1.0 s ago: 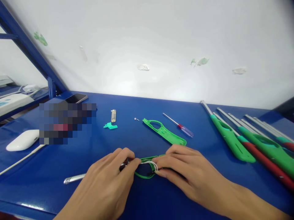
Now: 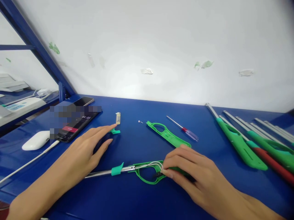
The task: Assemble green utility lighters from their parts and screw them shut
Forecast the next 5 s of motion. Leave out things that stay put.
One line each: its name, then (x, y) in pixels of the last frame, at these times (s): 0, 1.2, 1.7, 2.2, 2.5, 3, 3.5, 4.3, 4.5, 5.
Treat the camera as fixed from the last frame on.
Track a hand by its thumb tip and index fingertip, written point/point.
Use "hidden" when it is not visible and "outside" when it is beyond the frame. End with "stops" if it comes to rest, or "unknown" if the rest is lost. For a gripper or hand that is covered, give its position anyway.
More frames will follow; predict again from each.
open green lighter body with metal nozzle: (145, 169) (151, 172) (153, 168) stops
teal plastic trigger: (116, 131) (140, 166) (149, 177) (151, 175) (154, 178) (154, 176) (155, 172) (156, 171) stops
left hand: (114, 142)/(118, 125) (140, 166)/(150, 154) (145, 169)/(144, 177) (146, 170)/(143, 175) (148, 172)/(156, 167) (147, 177)/(159, 167) (142, 168)/(157, 170) (142, 166)/(151, 172) (141, 167)/(150, 174) (146, 167)/(154, 165)

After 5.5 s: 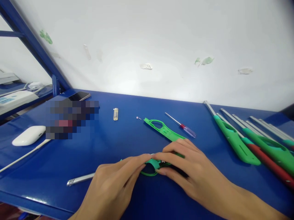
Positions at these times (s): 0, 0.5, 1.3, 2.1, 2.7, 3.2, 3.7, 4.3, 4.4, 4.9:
open green lighter body with metal nozzle: (148, 167) (146, 165) (145, 164) stops
left hand: (140, 163)/(152, 160) (138, 161)/(151, 159) (135, 162)/(147, 157) (136, 161)/(147, 159) (136, 162)/(150, 155) (136, 162)/(151, 157) (136, 159)/(150, 157) (136, 161)/(150, 156) (135, 161)/(149, 156) (132, 161)/(149, 159)
right hand: (160, 169)/(152, 161) (159, 164)/(153, 160) (158, 161)/(154, 158) (169, 153)/(162, 153) (166, 153)/(165, 160) (164, 152)/(163, 151) (164, 153)/(164, 159) (165, 151)/(163, 153) (164, 154)/(164, 159) (164, 154)/(168, 160)

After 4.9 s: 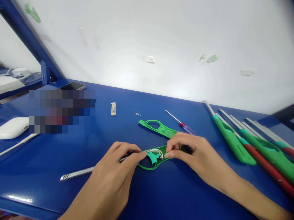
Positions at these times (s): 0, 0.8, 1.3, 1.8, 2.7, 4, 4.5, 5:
open green lighter body with metal nozzle: (146, 159) (146, 160) (143, 162) (143, 162) (144, 164) (145, 177) (155, 179) (155, 180)
teal plastic trigger: (153, 158) (152, 159) (151, 162) (150, 161) (154, 163) (151, 177) (154, 181) (155, 181)
left hand: (132, 158)/(149, 157) (141, 161)/(147, 157) (139, 167)/(145, 152) (139, 164)/(146, 155) (127, 172)/(155, 162) (128, 176)/(145, 179) (135, 185)/(154, 179) (145, 193)/(151, 187)
right hand: (164, 152)/(169, 158) (163, 152)/(168, 159) (162, 155)/(167, 161) (162, 154)/(165, 161) (170, 172)/(164, 164) (168, 185)/(164, 168) (169, 185)/(164, 170) (164, 186)/(162, 171)

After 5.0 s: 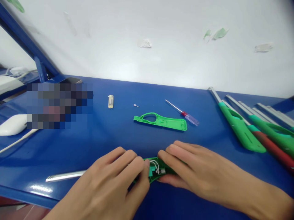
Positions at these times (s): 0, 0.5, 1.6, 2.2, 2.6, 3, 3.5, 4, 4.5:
open green lighter body with metal nozzle: (153, 170) (153, 169) (137, 169) stops
clear fuel tank: (111, 101) (111, 101) (111, 101) (111, 101) (111, 101) (111, 101) (111, 101) (111, 101) (118, 99)
tiny white plastic connector: (135, 105) (135, 105) (135, 105) (135, 106) hidden hidden hidden (129, 108) (129, 108)
left hand: (142, 183)/(149, 177) (139, 180)/(150, 171) (133, 94)/(135, 95) (135, 109)/(135, 103) (135, 109)/(134, 103) (132, 98)/(127, 95) (123, 95)/(121, 91) (122, 95)/(120, 91) (127, 90)/(124, 90)
right hand: (161, 176)/(160, 161) (161, 175)/(163, 167) (174, 136)/(165, 127) (181, 126)/(183, 128) (182, 126)/(183, 127) (180, 128)/(180, 127) (178, 131)/(177, 129) (177, 132)/(174, 131) (179, 130)/(174, 129)

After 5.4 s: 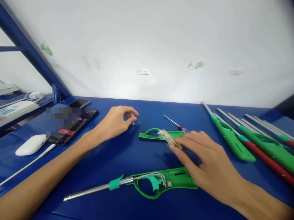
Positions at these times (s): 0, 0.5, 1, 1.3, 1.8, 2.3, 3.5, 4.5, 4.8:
clear fuel tank: (170, 140) (168, 141) (169, 139) (172, 139) (172, 140) (172, 141) (167, 151) (160, 156) (160, 154)
tiny white plastic connector: (133, 124) (142, 127) (157, 132) (159, 135) (161, 141) (162, 144) (159, 152) (153, 155) (154, 153)
left hand: (138, 118)/(138, 117) (138, 122)/(136, 119) (157, 130)/(158, 133) (158, 135)/(162, 137) (163, 139)/(160, 142) (161, 140)/(139, 141) (158, 152)/(135, 143) (155, 159)/(135, 146) (155, 156)/(135, 147)
right hand: (174, 148)/(172, 149) (173, 149)/(170, 148) (176, 141)/(169, 139) (179, 136)/(174, 141) (177, 135)/(178, 149) (177, 134)/(177, 147) (176, 157)/(165, 147) (174, 162)/(164, 152) (172, 161)/(163, 151)

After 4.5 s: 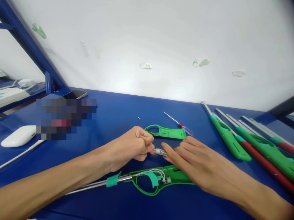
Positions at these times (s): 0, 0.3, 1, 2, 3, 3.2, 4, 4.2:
open green lighter body with metal nozzle: (142, 179) (142, 179) (142, 179) (147, 181) (145, 183) (146, 181) (151, 178) (151, 168)
teal plastic trigger: (154, 179) (154, 179) (154, 179) (155, 180) (153, 182) (155, 180) (160, 177) (159, 169)
clear fuel tank: (161, 152) (161, 150) (167, 146) (186, 181) (181, 169) (180, 170) (182, 159) (180, 161)
tiny white plastic connector: (154, 151) (155, 149) (159, 143) (168, 179) (165, 169) (163, 169) (168, 159) (166, 161)
left hand: (156, 155)/(135, 140) (156, 151)/(135, 141) (162, 141)/(158, 138) (171, 170)/(167, 182) (163, 169)/(165, 172) (164, 168)/(162, 174) (167, 161)/(164, 167) (166, 154)/(163, 161)
right hand: (176, 158)/(165, 148) (173, 157)/(164, 147) (173, 151)/(168, 144) (187, 185)/(198, 196) (179, 169)/(181, 177) (177, 169)/(178, 177) (180, 158)/(200, 176) (179, 161)/(187, 175)

